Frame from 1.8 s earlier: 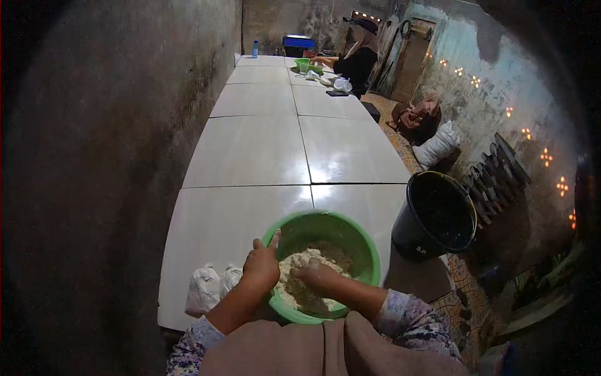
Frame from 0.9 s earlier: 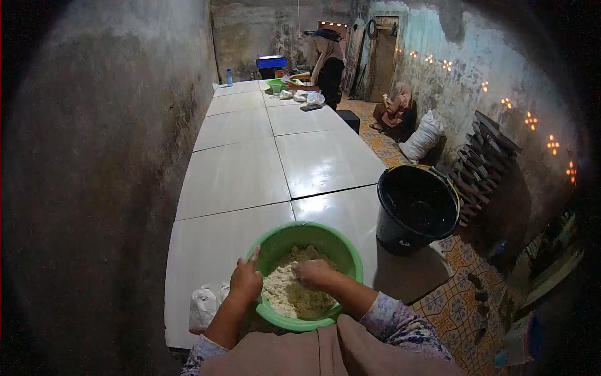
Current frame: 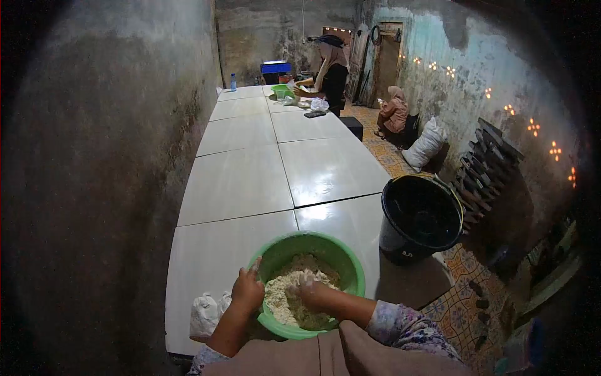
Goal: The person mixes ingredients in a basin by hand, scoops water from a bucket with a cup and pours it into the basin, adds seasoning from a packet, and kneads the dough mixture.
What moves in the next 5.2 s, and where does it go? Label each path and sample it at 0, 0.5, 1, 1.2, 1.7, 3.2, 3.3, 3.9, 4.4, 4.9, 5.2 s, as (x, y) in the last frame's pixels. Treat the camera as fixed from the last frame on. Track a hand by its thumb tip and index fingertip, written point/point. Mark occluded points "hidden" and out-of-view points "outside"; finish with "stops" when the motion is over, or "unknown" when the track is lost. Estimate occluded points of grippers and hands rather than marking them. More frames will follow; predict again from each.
right hand: (305, 299)/(291, 284) (302, 276)/(300, 262) (290, 310)/(281, 304) (304, 292)/(300, 285) (286, 289)/(275, 283) (292, 293)/(289, 286) (304, 281)/(304, 276) (302, 282)/(298, 277) (302, 268)/(305, 263) (306, 316)/(299, 301) (295, 300)/(287, 296)

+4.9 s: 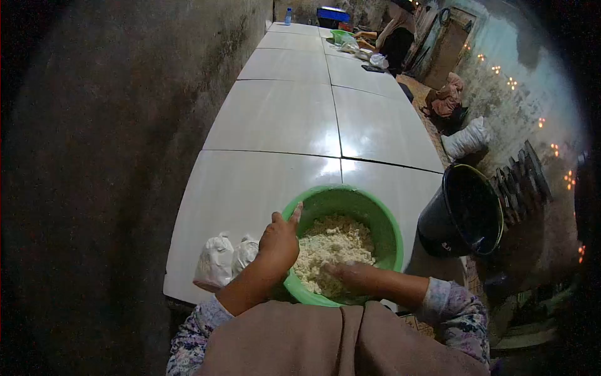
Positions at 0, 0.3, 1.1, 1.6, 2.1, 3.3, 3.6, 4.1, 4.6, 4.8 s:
right hand: (333, 285)/(328, 265) (324, 263)/(316, 256) (325, 268)/(316, 256) (351, 244)/(351, 236) (340, 282)/(321, 279) (348, 250)/(341, 235) (351, 251)/(349, 238) (315, 278)/(306, 262) (362, 271)/(341, 261) (348, 257)/(330, 248)

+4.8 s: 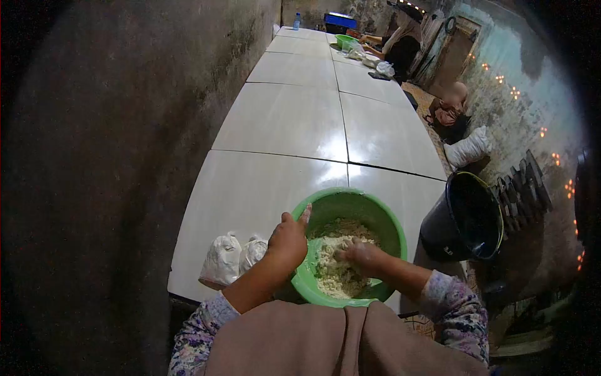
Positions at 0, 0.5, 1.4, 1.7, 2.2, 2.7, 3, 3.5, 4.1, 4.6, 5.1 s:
right hand: (353, 259)/(336, 250) (344, 246)/(344, 222) (358, 247)/(353, 224) (339, 269)/(325, 250) (342, 249)/(345, 235) (342, 279)/(330, 273) (351, 235)/(343, 221) (370, 251)/(364, 227) (338, 281)/(325, 275) (348, 244)/(342, 235) (328, 253)/(329, 249)

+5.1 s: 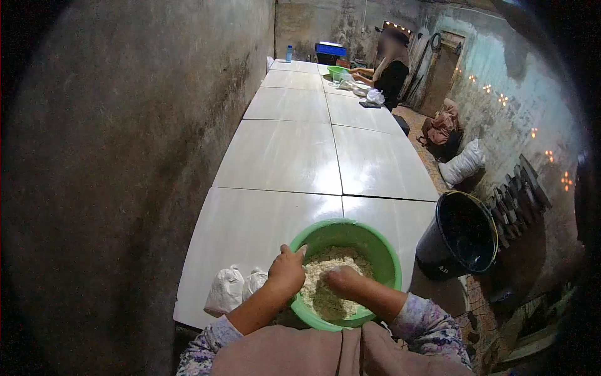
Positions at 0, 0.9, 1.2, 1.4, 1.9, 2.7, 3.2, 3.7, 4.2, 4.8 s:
yellow seasoning packet: hidden hidden (275, 280) (265, 271) (327, 261) (354, 242) (348, 249) (343, 259) (283, 261) (251, 249)
left hand: (296, 263)/(302, 248) (273, 279)/(275, 271) (269, 285)/(263, 278) (255, 272)/(250, 270) (324, 258)/(319, 243) (351, 251)/(358, 228) (345, 256)/(354, 234) (336, 270)/(344, 251) (268, 261)/(265, 252) (240, 251)/(238, 241)
right hand: (326, 282)/(327, 278) (366, 267)/(361, 256) (366, 271)/(358, 256) (360, 277)/(354, 265) (356, 266)/(351, 257) (363, 270)/(354, 260) (365, 274)/(358, 264) (365, 275)/(358, 263) (364, 272)/(354, 262) (362, 267)/(355, 259)

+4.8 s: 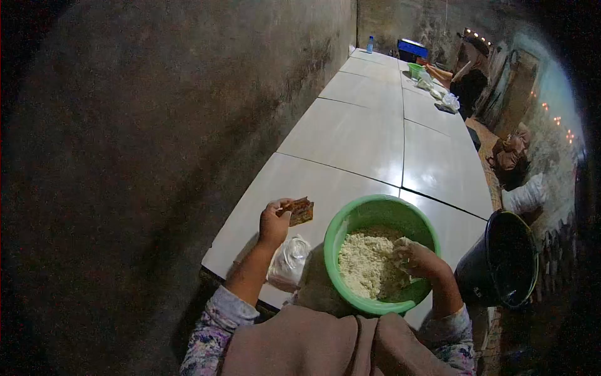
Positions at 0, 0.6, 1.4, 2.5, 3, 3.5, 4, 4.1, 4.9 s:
yellow seasoning packet: (298, 211) (288, 223) stops
left hand: (287, 211)/(288, 201) (279, 229)/(274, 210) (334, 275)/(343, 265) (332, 274)/(334, 271) stops
right hand: (401, 261)/(396, 251) (392, 257)/(388, 236) (360, 287)/(347, 272) (363, 287)/(345, 268) (373, 249)/(381, 245) (382, 258)/(377, 243) (380, 282)/(376, 261) (376, 276)/(370, 258) (396, 242)/(389, 226)

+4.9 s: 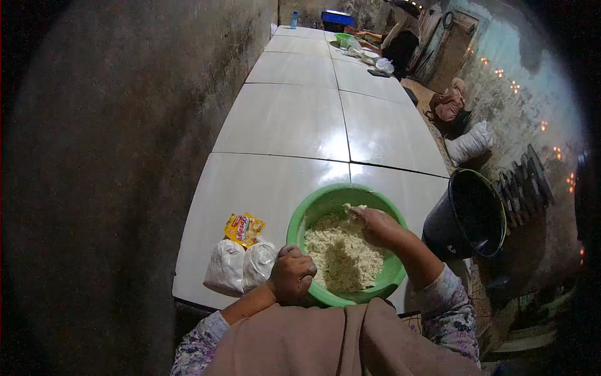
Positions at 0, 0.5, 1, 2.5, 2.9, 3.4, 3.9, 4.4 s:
right hand: (363, 225)/(351, 209) (333, 267)/(325, 257) (360, 224)/(361, 212) (357, 245)/(346, 236) (332, 245)/(326, 216) (352, 251)/(341, 241) (351, 261)/(339, 250) (360, 245)/(356, 229)

